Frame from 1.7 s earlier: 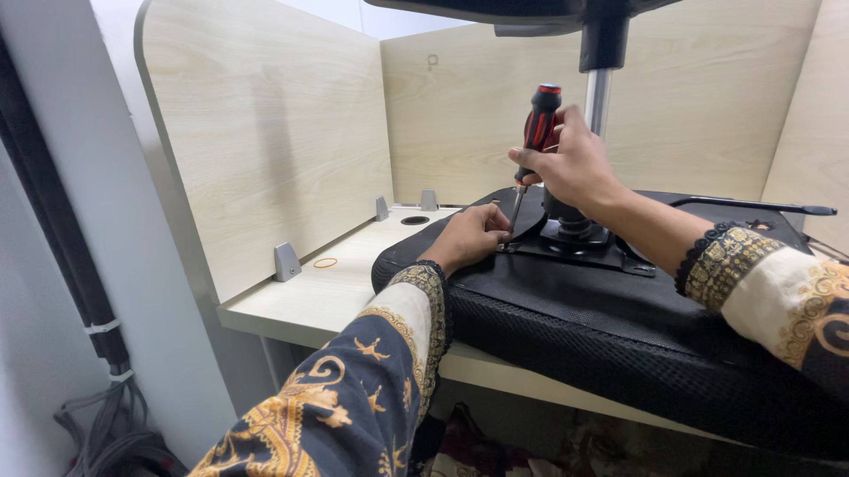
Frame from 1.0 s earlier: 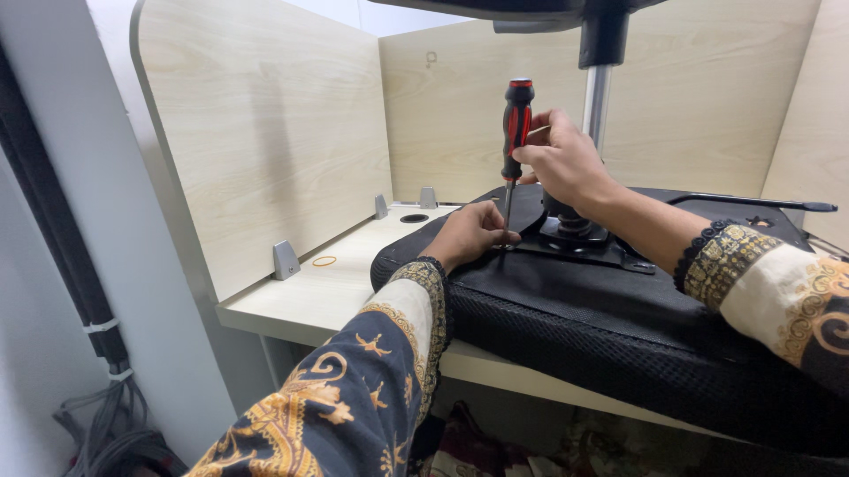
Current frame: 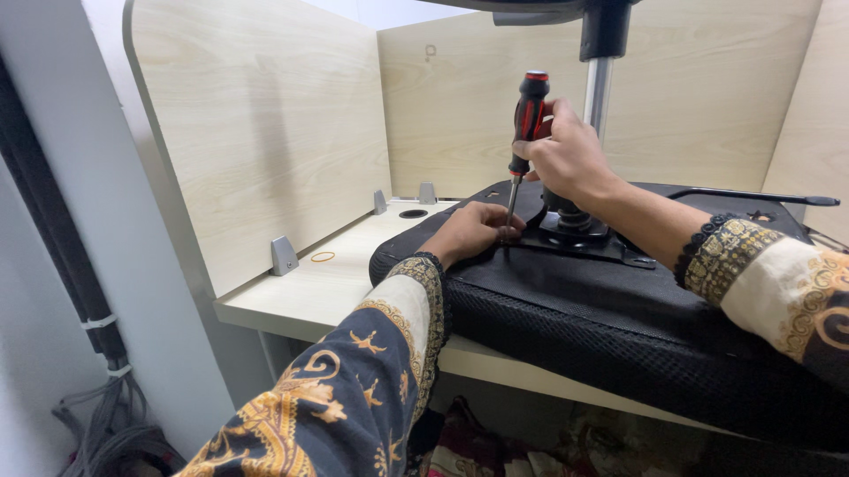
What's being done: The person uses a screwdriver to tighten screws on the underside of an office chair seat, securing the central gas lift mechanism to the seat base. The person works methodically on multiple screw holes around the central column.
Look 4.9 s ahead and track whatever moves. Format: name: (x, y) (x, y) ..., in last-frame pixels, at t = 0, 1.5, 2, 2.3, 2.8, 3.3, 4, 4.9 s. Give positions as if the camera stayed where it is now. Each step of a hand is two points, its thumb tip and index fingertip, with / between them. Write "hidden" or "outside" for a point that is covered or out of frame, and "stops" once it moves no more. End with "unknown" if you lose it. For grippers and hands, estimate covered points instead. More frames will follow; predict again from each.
left hand: (519, 233)/(523, 228) (505, 240)/(511, 228) (506, 241)/(505, 227) (510, 241)/(501, 231) (501, 239)/(513, 230) (505, 241)/(509, 228) (502, 240)/(499, 232) (508, 242)/(511, 234)

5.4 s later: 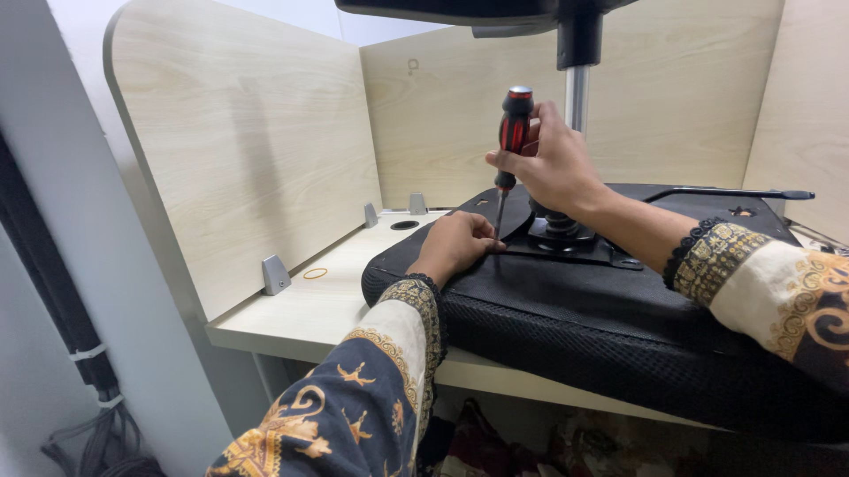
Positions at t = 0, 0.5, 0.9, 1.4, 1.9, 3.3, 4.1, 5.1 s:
left hand: (496, 247)/(489, 241) (500, 248)/(487, 242) (497, 247)/(503, 239) (506, 244)/(501, 239) (499, 242)/(496, 241) (491, 244)/(503, 231) (462, 237)/(487, 227) (468, 237)/(488, 233)
right hand: (491, 155)/(518, 128) (489, 151)/(515, 143) (502, 150)/(525, 118) (502, 150)/(521, 117) (495, 149)/(523, 131) (510, 143)/(527, 122) (513, 141)/(545, 79) (494, 123)/(516, 84)

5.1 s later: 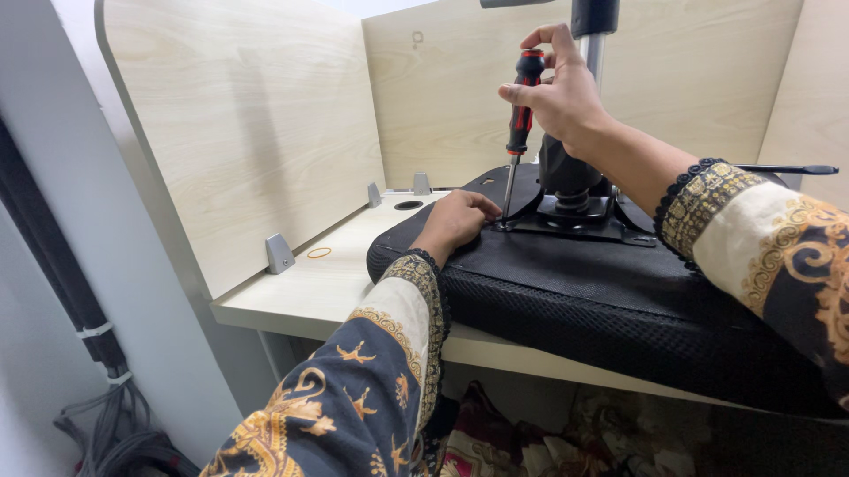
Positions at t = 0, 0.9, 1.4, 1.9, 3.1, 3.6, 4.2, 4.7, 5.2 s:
right hand: (506, 95)/(530, 54) (517, 75)/(515, 41) (511, 85)/(527, 53) (520, 79)/(523, 41) (517, 79)/(543, 54) (515, 90)/(532, 53) (520, 90)/(535, 53) (530, 89)/(544, 48) (519, 90)/(553, 56)

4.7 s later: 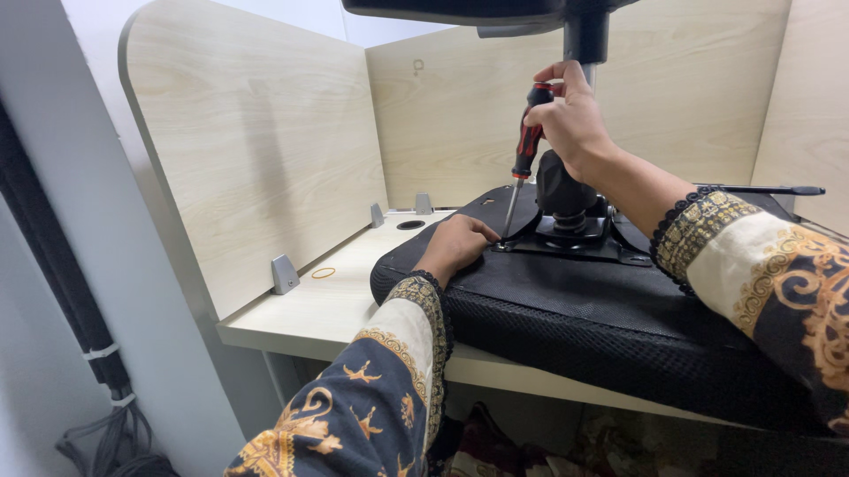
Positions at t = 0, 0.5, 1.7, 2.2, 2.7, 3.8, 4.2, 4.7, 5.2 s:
right hand: (527, 116)/(539, 78) (516, 117)/(547, 85) (524, 106)/(532, 74) (512, 108)/(527, 80) (520, 117)/(532, 83) (515, 108)/(535, 80) (515, 111)/(523, 77) (534, 103)/(530, 74) (521, 106)/(536, 81)

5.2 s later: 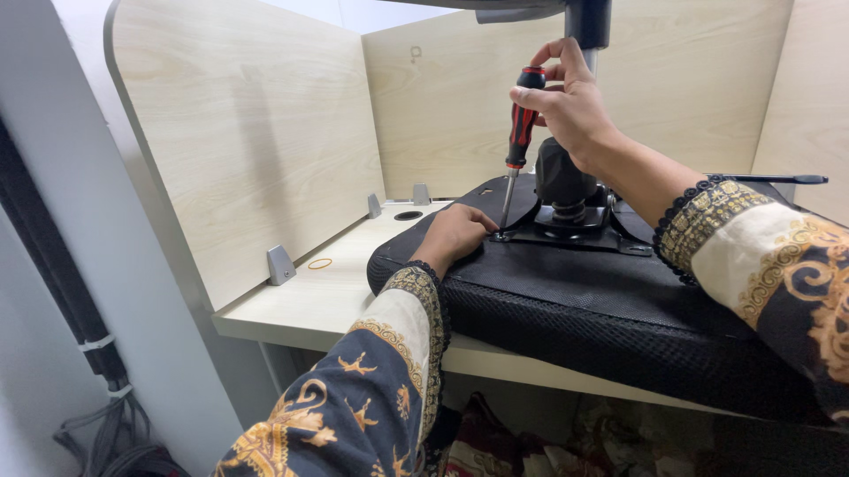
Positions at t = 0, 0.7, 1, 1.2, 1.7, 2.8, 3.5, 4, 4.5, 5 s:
red and black screwdriver: (516, 155) (514, 155) (518, 155) (520, 154) (523, 153) (519, 154) (520, 154) (519, 153) (526, 143) (537, 141)
left hand: (478, 233)/(493, 228) (477, 233)/(493, 228) (475, 233)/(493, 227) (475, 233)/(492, 227) (476, 232)/(493, 226) (475, 233)/(493, 226) (475, 234)/(493, 227) (474, 232)/(494, 227) (488, 232)/(491, 219) (506, 236)/(495, 234)
right hand: (520, 94)/(536, 68) (532, 88)/(540, 61) (523, 91)/(543, 65) (528, 89)/(545, 64) (526, 85)/(527, 66) (523, 89)/(532, 66) (520, 103)/(533, 67) (502, 110)/(531, 67) (513, 109)/(529, 108) (520, 106)/(539, 103)

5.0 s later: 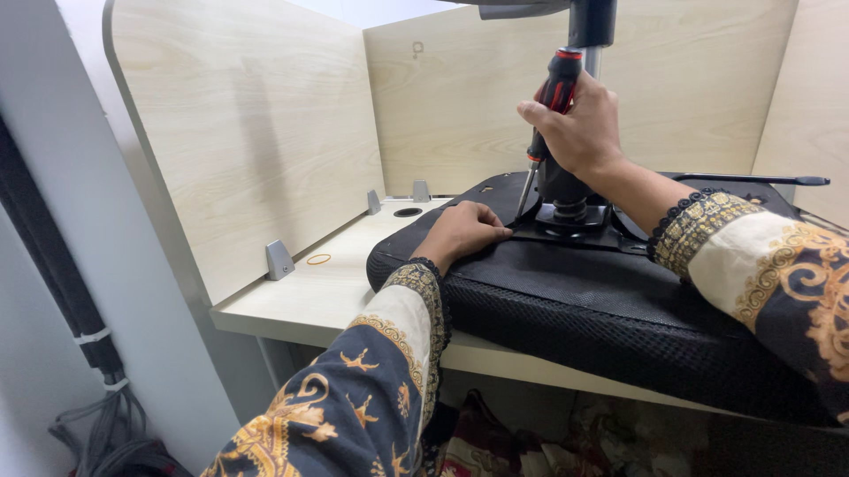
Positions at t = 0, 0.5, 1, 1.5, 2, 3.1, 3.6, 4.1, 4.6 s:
red and black screwdriver: (540, 140) (538, 144) (538, 146) (543, 142) (590, 144) (682, 175) (641, 219) (639, 215) (688, 219)
small metal screw: (505, 233) (504, 227) (502, 221) (504, 215) (533, 137) (642, 119) (609, 182) hidden hidden
left hand: (507, 235)/(496, 233) (506, 233)/(495, 230) (502, 207)/(489, 210) (501, 197)/(497, 205) (510, 135)/(521, 128) (650, 124)/(638, 116) (619, 195)/(598, 176) (627, 194)/(618, 196) (680, 208)/(659, 201)
right hand: (524, 105)/(542, 102) (522, 108)/(541, 109) (523, 108)/(539, 109) (530, 98)/(551, 108) (545, 90)/(558, 99) (659, 113)/(656, 121) (618, 176)/(620, 181) (616, 186)/(620, 195) (647, 177)/(659, 185)

